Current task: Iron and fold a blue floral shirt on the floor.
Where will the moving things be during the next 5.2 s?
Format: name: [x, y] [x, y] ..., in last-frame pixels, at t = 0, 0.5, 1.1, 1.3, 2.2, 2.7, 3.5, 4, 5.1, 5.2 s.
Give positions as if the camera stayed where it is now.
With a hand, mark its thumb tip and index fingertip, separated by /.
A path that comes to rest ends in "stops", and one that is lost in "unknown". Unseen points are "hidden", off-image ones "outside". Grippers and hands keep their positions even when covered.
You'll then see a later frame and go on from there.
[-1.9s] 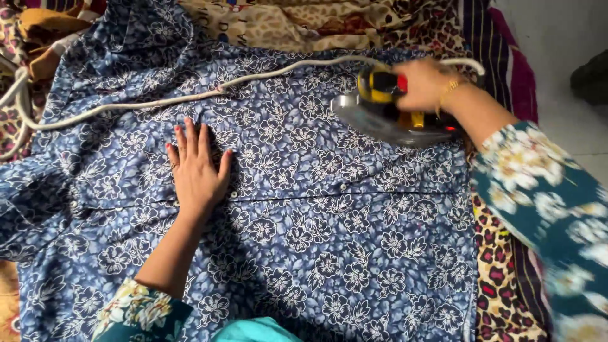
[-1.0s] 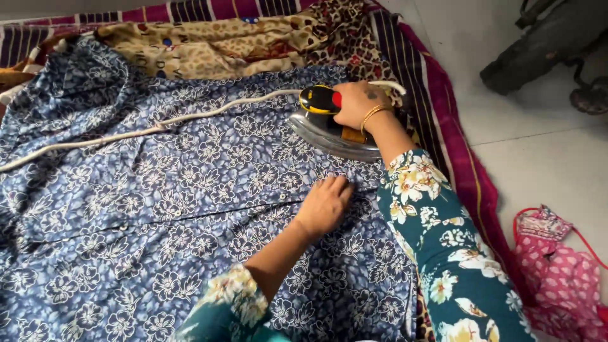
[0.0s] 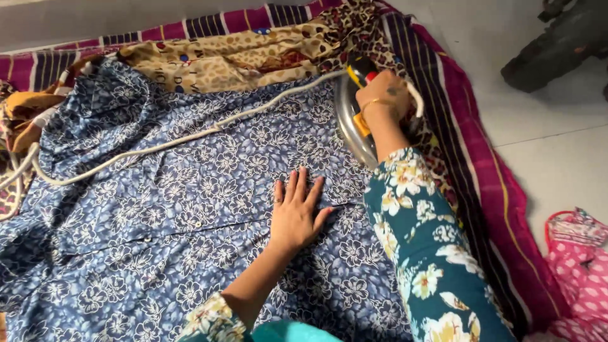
black and yellow electric iron: [361, 112] [361, 112] [280, 105] [265, 120] [200, 92] [169, 106] [135, 118] [141, 161] [171, 161] [173, 162]
blue floral shirt: [209, 223] [209, 223] [209, 223] [209, 223] [196, 220] [199, 226] [207, 221] stops
white iron power cord: [215, 128] [215, 128] [215, 128] [215, 128] [65, 57] [71, 73] [56, 150] [103, 192] stops
left hand: [331, 207]/[316, 174] [325, 211]/[322, 183] [318, 211]/[316, 196] [293, 210]/[290, 198] [40, 62]/[44, 68] [57, 100]/[43, 83] [45, 154]/[42, 151] [14, 227]/[17, 208] outside outside
right hand: [367, 91]/[378, 89] [364, 91]/[376, 78] [284, 90]/[288, 74] [261, 109]/[260, 93] [192, 79]/[175, 53] [162, 88]/[154, 66] [116, 88]/[117, 72] [133, 155]/[120, 141] [164, 153]/[154, 138] [165, 154]/[155, 139]

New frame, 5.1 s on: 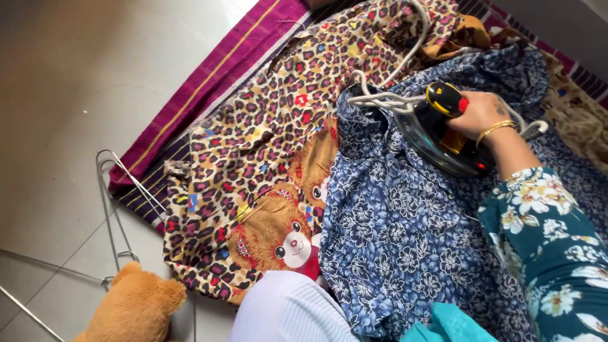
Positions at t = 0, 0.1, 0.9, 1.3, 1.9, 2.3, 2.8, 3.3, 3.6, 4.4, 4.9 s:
black and yellow electric iron: [444, 130] [444, 133] [461, 158] [459, 275] [409, 226] [397, 253] [376, 228] outside outside [472, 312] outside
blue floral shirt: [437, 204] [437, 204] [437, 204] [437, 204] [509, 256] [508, 251] [503, 264] stops
left hand: [67, 136]/[84, 116] [146, 135]/[159, 116] [357, 132]/[359, 124] [351, 165]/[321, 138] [351, 164]/[328, 142] [342, 157]/[336, 142] [326, 184]/[315, 186] [429, 255]/[427, 250] [433, 248]/[430, 241] [413, 271]/[413, 263] [453, 319]/[459, 317]
right hand: [452, 122]/[453, 101] [452, 123]/[453, 103] [474, 149]/[475, 134] [470, 268]/[469, 243] [420, 210]/[434, 200] [404, 243]/[412, 223] [389, 223]/[395, 207] [495, 341]/[505, 329] outside/[516, 337] [487, 309]/[495, 294] outside

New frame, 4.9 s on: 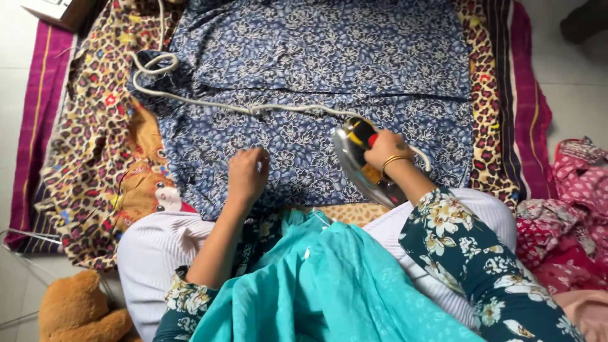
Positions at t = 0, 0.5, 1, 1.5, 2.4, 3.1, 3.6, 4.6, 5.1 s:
black and yellow electric iron: [367, 161] [404, 138] [406, 131] [429, 157] [445, 117] [368, 191] [262, 195] outside [0, 133]
left hand: [265, 162]/[264, 158] [342, 155]/[335, 133] [329, 148]/[318, 123] [328, 187]/[320, 156] [349, 186]/[342, 152] [279, 240]/[270, 210] [115, 195]/[129, 185] [93, 206]/[107, 189] [108, 204]/[124, 191]
right hand: [368, 155]/[374, 143] [401, 127]/[412, 123] [404, 121]/[415, 117] [418, 154]/[431, 148] [435, 102]/[455, 106] [374, 204]/[369, 186] [297, 171]/[284, 154] [47, 133]/[44, 112] [66, 145]/[69, 127]

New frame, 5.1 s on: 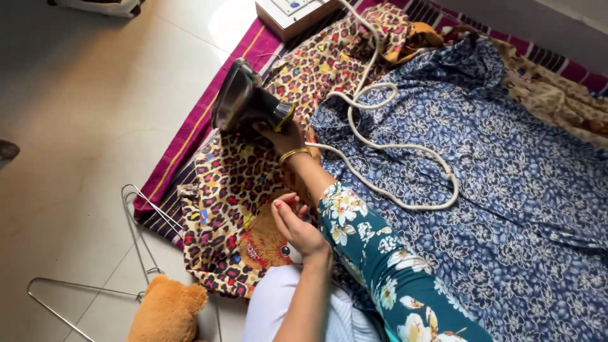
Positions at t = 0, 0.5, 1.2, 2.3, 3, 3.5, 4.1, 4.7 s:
blue floral shirt: [465, 185] [465, 185] [448, 177] [428, 198] [446, 211] [447, 212] [448, 212] [443, 217]
white iron power cord: [380, 146] [391, 150] [327, 64] [330, 93] stops
left hand: [277, 203]/[293, 196] [288, 202]/[302, 196] [301, 192]/[305, 192] [303, 196]/[283, 193] [344, 204]/[328, 178] [334, 196]/[315, 172] [308, 195]/[287, 189] [304, 187]/[289, 188]
right hand: [257, 125]/[265, 110] [422, 165]/[451, 152] [343, 103]/[341, 100] outside outside outside outside outside

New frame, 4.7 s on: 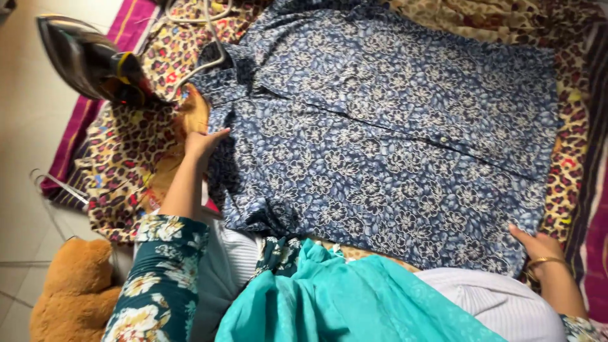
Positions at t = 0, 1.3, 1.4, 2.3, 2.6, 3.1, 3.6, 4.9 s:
blue floral shirt: [375, 138] [360, 121] [371, 117] [379, 112] [380, 123] [364, 124] [364, 124] [340, 127]
left hand: [228, 132]/[217, 138] outside outside outside [388, 44]/[370, 2] outside [249, 6]/outside [262, 18]/[251, 15]

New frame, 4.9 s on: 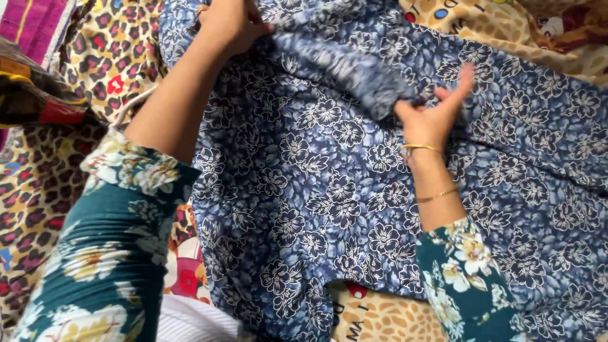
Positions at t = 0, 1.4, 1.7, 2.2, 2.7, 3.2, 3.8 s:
blue floral shirt: [356, 166] [381, 182] [381, 182] [380, 190] [404, 149] [385, 137] [389, 141]
left hand: [275, 30]/[261, 25] [297, 102]/[277, 56] [206, 204]/[236, 187] [217, 198]/[224, 184] [238, 83]/[228, 81] [182, 105]/[177, 110] [166, 108]/[163, 108]
right hand: [401, 97]/[469, 65] [418, 159]/[439, 121] [457, 314]/[450, 265] [537, 307]/[510, 280] [570, 237]/[584, 227] [532, 267]/[547, 237] [605, 283]/[607, 268]

